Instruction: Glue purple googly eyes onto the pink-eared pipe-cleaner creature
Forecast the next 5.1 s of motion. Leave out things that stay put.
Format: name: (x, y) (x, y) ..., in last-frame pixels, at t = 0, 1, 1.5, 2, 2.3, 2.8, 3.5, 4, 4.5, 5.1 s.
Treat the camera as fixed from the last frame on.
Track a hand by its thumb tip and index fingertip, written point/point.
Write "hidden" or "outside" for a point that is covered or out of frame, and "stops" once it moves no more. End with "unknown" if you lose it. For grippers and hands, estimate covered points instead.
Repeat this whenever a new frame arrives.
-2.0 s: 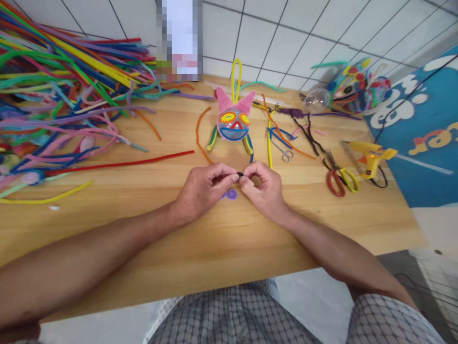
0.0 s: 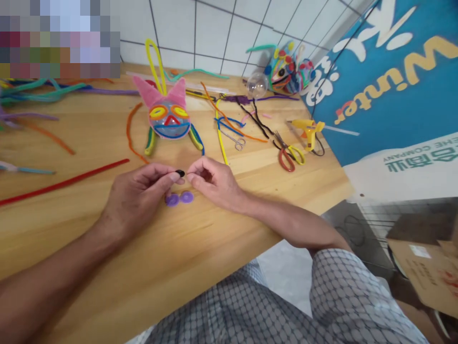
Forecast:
small black pipe-cleaner coil: (180, 173) (181, 174) (181, 175) (181, 175) (181, 175) (182, 175) (184, 175) (183, 182) (189, 192) (190, 192)
left hand: (178, 177)/(179, 179) (176, 179)/(178, 179) (175, 179)/(178, 178) (177, 178)/(179, 180) (177, 179)/(179, 179) (182, 177)/(180, 179) (184, 177)/(183, 182) (175, 184)/(178, 184) (179, 195)/(186, 193) (184, 196)/(192, 194)
right hand: (185, 176)/(189, 178) (184, 177)/(189, 178) (184, 177)/(189, 178) (183, 177)/(189, 178) (183, 176)/(189, 177) (187, 177)/(191, 178) (184, 177)/(191, 178) (189, 176)/(193, 180) (188, 175)/(193, 180) (188, 177)/(193, 189)

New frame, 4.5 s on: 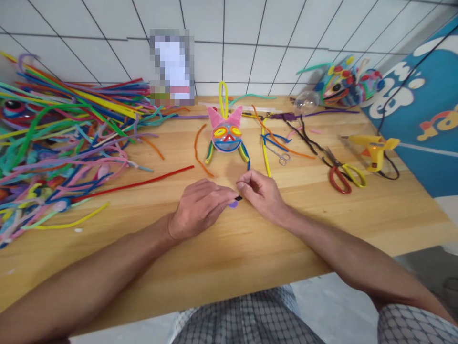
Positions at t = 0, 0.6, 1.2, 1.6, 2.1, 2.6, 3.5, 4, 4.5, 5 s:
small black pipe-cleaner coil: (238, 198) (240, 198) (239, 196) (240, 199) (239, 195) (238, 193) (237, 191) (233, 183) (234, 185) (235, 186)
left hand: (232, 199)/(238, 198) (234, 200)/(242, 200) (236, 200)/(239, 199) (236, 201)/(239, 200) (235, 198)/(237, 198) (236, 195)/(237, 196) (238, 193)/(235, 195) (233, 184)/(231, 189) (234, 187)/(232, 190) (235, 189)/(233, 192)
right hand: (237, 184)/(240, 188) (241, 186)/(241, 196) (239, 189)/(244, 197) (238, 190)/(245, 197) (242, 187)/(246, 199) (245, 181)/(244, 195) (245, 180)/(243, 193) (242, 177)/(247, 185) (232, 192)/(241, 190) (236, 190)/(241, 193)

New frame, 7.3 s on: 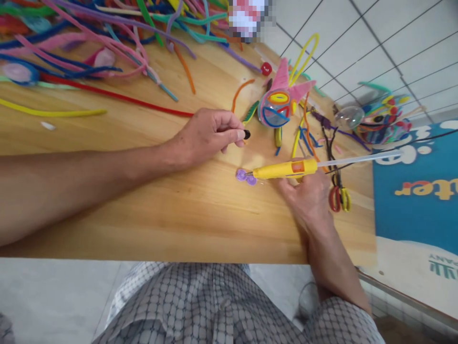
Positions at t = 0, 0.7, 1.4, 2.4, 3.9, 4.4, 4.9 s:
small black pipe-cleaner coil: (247, 135) (247, 135) (246, 136) (246, 136) (245, 138) (256, 155) (258, 169)
yellow hot glue gun: (290, 170) (286, 170) (286, 170) (303, 168) hidden (405, 186) (405, 186)
left hand: (244, 135)/(241, 141) (243, 136)/(242, 142) (243, 136)/(242, 141) (242, 136)/(241, 142) (244, 139)/(240, 146) (250, 155)/(250, 161) (252, 170)/(251, 175)

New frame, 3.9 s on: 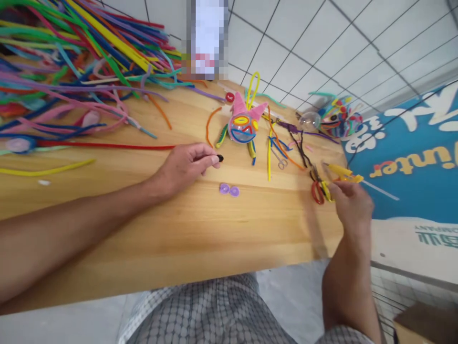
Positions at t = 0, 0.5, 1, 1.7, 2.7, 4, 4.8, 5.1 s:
small black pipe-cleaner coil: (220, 158) (229, 171) (235, 182) stops
left hand: (218, 160)/(217, 165) (224, 173)/(227, 177) (229, 184)/(230, 188) (228, 185)/(231, 190) (228, 185)/(231, 188) (230, 186)/(231, 187) (228, 185)/(229, 188) (229, 185)/(230, 192)

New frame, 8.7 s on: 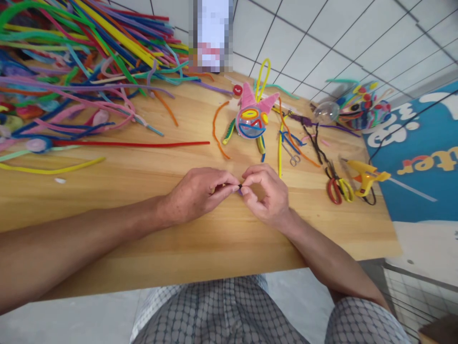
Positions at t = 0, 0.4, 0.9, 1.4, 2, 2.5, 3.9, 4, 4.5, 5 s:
small black pipe-cleaner coil: (240, 186) (241, 185) (240, 185) (239, 182) (240, 181) (239, 178) (236, 177) (237, 179) (237, 180) (239, 175)
left hand: (234, 185)/(235, 190) (234, 186)/(234, 189) (234, 187)/(234, 191) (233, 183)/(233, 187) (233, 182)/(234, 187) (234, 180)/(235, 186) (235, 179)/(228, 184) (234, 181)/(229, 185) (236, 182)/(231, 187) (230, 172)/(228, 181)
right hand: (245, 187)/(243, 189) (244, 187)/(245, 184) (243, 187)/(242, 190) (247, 183)/(246, 184) (245, 183)/(244, 185) (242, 181)/(244, 184) (240, 182)/(240, 171) (238, 184)/(237, 174) (235, 185)/(235, 178) (239, 180)/(236, 176)

